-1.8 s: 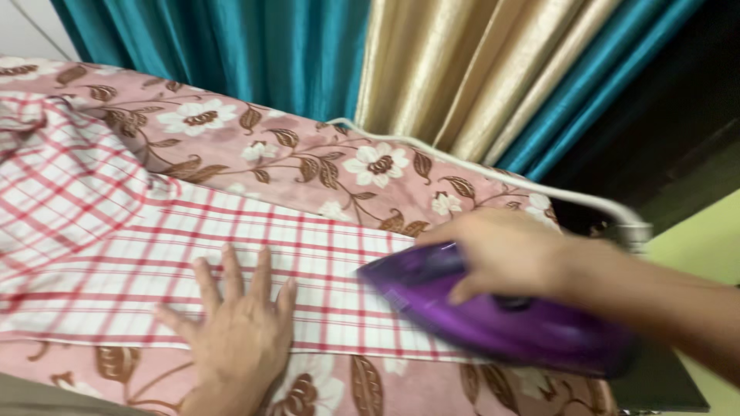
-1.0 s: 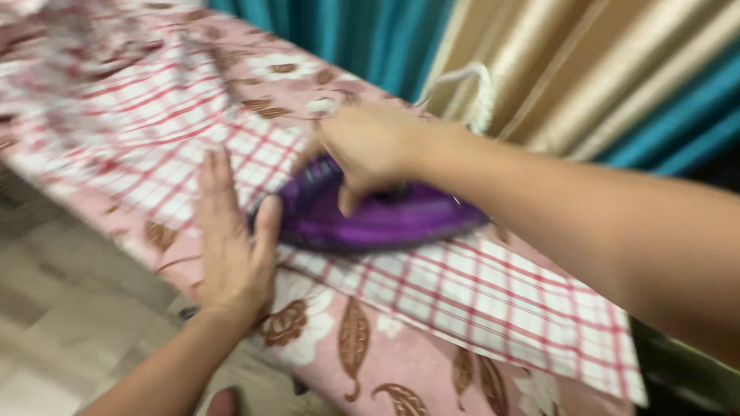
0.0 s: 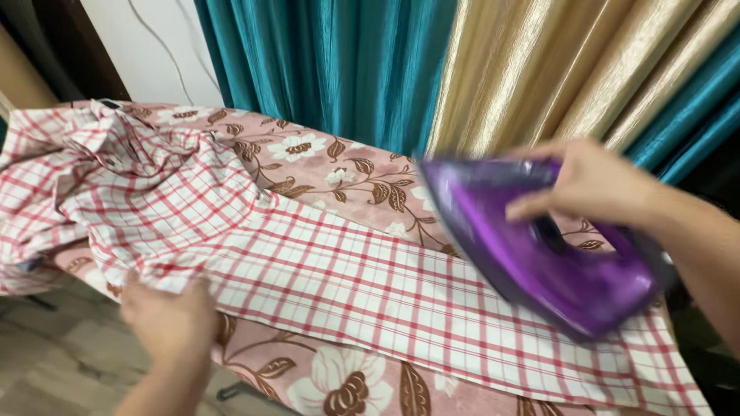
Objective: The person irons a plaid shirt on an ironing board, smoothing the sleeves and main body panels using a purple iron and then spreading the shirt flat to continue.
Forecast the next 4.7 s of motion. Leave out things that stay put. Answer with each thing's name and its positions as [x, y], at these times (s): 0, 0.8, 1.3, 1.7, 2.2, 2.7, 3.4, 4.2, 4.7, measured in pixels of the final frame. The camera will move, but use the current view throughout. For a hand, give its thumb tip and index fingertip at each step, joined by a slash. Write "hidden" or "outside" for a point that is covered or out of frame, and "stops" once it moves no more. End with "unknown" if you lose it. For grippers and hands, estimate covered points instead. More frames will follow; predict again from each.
purple steam iron: [546, 245] [505, 158] [505, 158] [505, 158] [505, 158] [505, 158] [737, 377] [509, 328] [372, 279]
red and white plaid shirt: [237, 237] [227, 333] [368, 276] [300, 237] [264, 224] [284, 231] [274, 223] [243, 201] [243, 201]
left hand: [202, 278]/[127, 271] [167, 230]/[166, 241] [300, 147]/[308, 153] [350, 258]/[362, 226] [305, 301]/[306, 291] [365, 298]/[377, 277] [238, 177]/[243, 152] [277, 223]/[283, 209] [225, 224]/[228, 190]
right hand: [499, 232]/[476, 179] outside/[586, 380] [736, 397]/[699, 386] [724, 406]/[734, 359] [417, 266]/[432, 245] [526, 248]/[545, 213] [659, 285]/[684, 307] [414, 276]/[417, 262] [278, 240]/[262, 208]

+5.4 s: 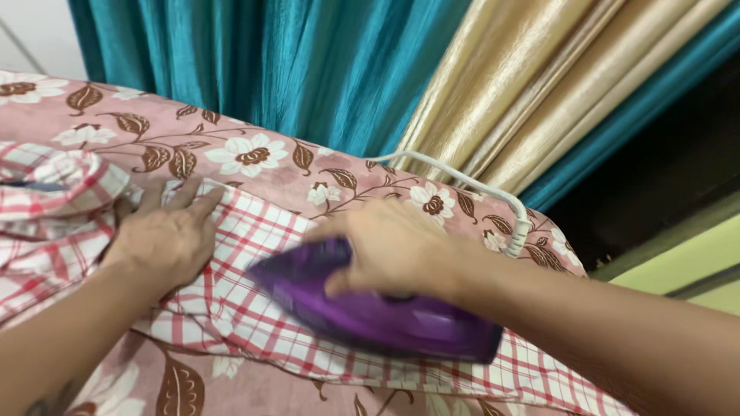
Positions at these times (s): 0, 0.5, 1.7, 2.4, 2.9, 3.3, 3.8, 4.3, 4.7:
purple steam iron: [384, 305] [370, 298] [416, 372] [433, 318] [647, 351] [642, 354] [474, 292] outside [508, 362]
left hand: [209, 227]/[217, 190] [211, 231]/[209, 185] [177, 233]/[182, 192] [303, 382]/[260, 331] [310, 392]/[271, 342] [300, 384]/[262, 334] [307, 391]/[270, 340] [293, 384]/[263, 335] [289, 390]/[257, 334]
right hand: [341, 297]/[312, 242] [323, 281]/[305, 234] [371, 361]/[330, 306] [394, 314]/[360, 251] [628, 358]/[550, 311] [605, 356]/[540, 302] [447, 289]/[430, 245] outside/[611, 406] [475, 366]/[434, 303]

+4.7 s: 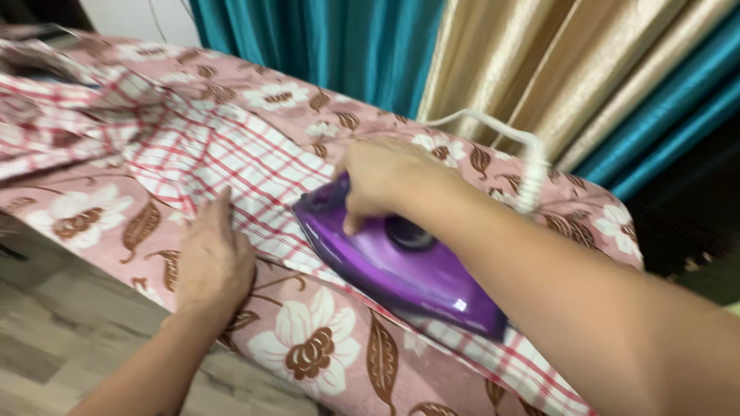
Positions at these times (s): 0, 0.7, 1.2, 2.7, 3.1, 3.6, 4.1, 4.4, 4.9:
purple steam iron: [405, 257] [428, 295] [304, 181] [252, 166] [251, 208] [314, 215] [518, 333] [305, 223] [469, 317]
red and white plaid shirt: [225, 162] [225, 162] [225, 162] [196, 182] [214, 165] [205, 160] [215, 165] stops
left hand: [236, 233]/[222, 189] [248, 224]/[252, 186] [218, 165]/[231, 139] [217, 138]/[234, 117] [207, 130]/[218, 103] [271, 146]/[278, 122] [280, 150]/[283, 117] [247, 111]/[253, 94] [274, 259]/[260, 216]
right hand: [350, 232]/[333, 182] [378, 282]/[354, 223] [266, 158]/[270, 127] [222, 141]/[237, 116] [241, 201]/[273, 168] [287, 180]/[313, 154] [478, 297]/[487, 245] [268, 210]/[265, 171] [421, 301]/[400, 242]

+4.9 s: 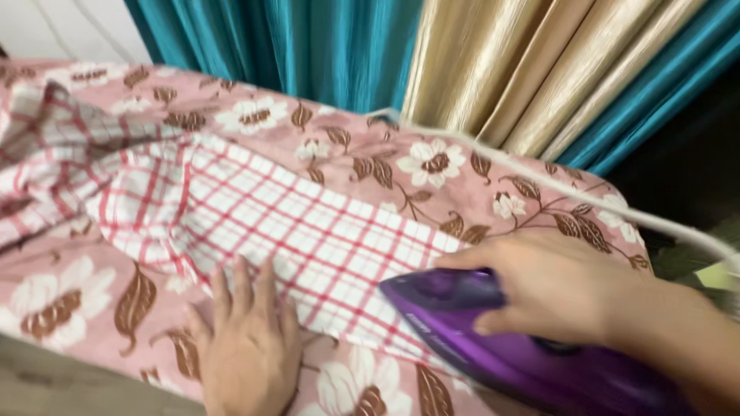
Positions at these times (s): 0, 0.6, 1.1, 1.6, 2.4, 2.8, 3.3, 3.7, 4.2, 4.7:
purple steam iron: [532, 352] [382, 231] [590, 311] [373, 221] [368, 236] [319, 197] [311, 264] [251, 203] [259, 244] [275, 218]
left hand: [289, 302]/[264, 255] [259, 298]/[234, 255] [274, 295]/[248, 253] [262, 290]/[224, 253] [248, 291]/[209, 249] [176, 227]/[189, 220] [227, 179]/[242, 152] [184, 150]/[198, 124] [182, 146]/[194, 118] [191, 157]/[202, 133]
right hand: [476, 341]/[433, 269] [333, 224]/[294, 193] [551, 329]/[480, 277] [316, 221]/[281, 193] [314, 218]/[292, 171] [262, 178]/[245, 145] [286, 267]/[268, 227] [212, 174]/[222, 130] [231, 225]/[244, 174] [230, 189]/[234, 159]

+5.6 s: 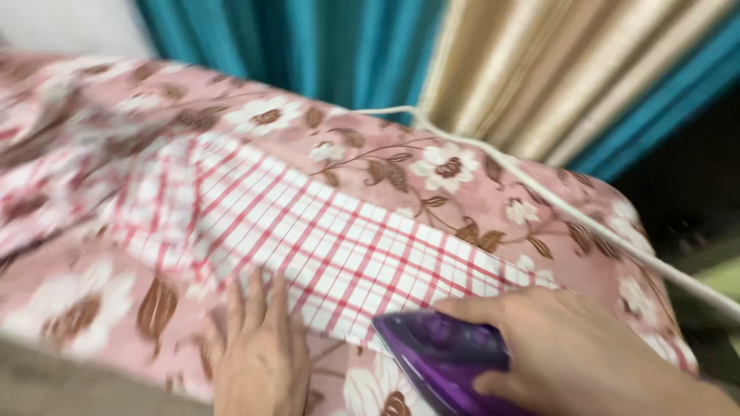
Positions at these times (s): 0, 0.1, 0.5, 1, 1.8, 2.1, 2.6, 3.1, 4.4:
purple steam iron: [497, 376] [495, 367] [493, 281] [690, 366] outside [573, 386] [457, 289] [338, 226] [306, 250]
left hand: [294, 316]/[273, 266] [300, 314]/[273, 270] [302, 325]/[265, 285] [308, 321]/[262, 281] [291, 329]/[246, 289] [292, 326]/[245, 288] [263, 322]/[223, 281] [233, 316]/[203, 266] [211, 150]/[209, 145]
right hand: [488, 392]/[429, 304] [452, 357]/[412, 288] [439, 278]/[392, 233] [639, 381]/[552, 318] outside/[561, 350] [514, 379]/[461, 294] [410, 301]/[346, 253] [277, 212]/[257, 158] [284, 211]/[301, 168]

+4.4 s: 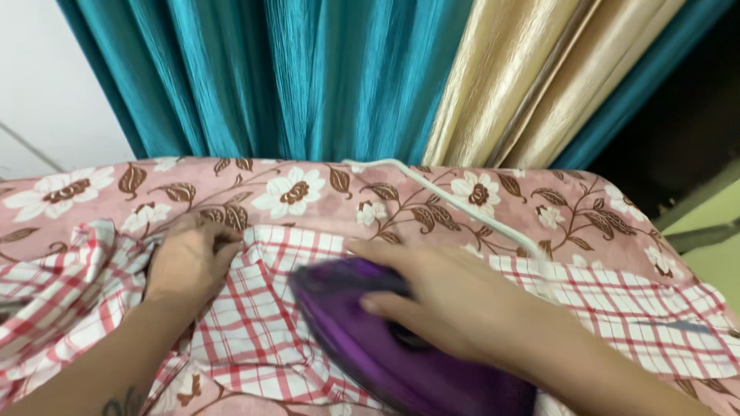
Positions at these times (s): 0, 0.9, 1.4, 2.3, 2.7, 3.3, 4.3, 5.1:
purple steam iron: [410, 341] [445, 385] [391, 329] [507, 326] [623, 301] [624, 349] [470, 371] [398, 360]
red and white plaid shirt: [260, 306] [265, 305] [255, 324] stops
left hand: [237, 245]/[231, 239] [211, 232]/[205, 218] [299, 249]/[277, 215] [426, 396]/[374, 360] outside/[330, 393] outside/[328, 404] [258, 299]/[245, 255] [256, 297]/[239, 249]
right hand: [379, 307]/[367, 251] [424, 360]/[409, 279] [338, 268]/[330, 203] [461, 311]/[411, 253] [582, 279]/[531, 233] [585, 341]/[520, 283] [429, 365]/[383, 312] [355, 345]/[339, 281]

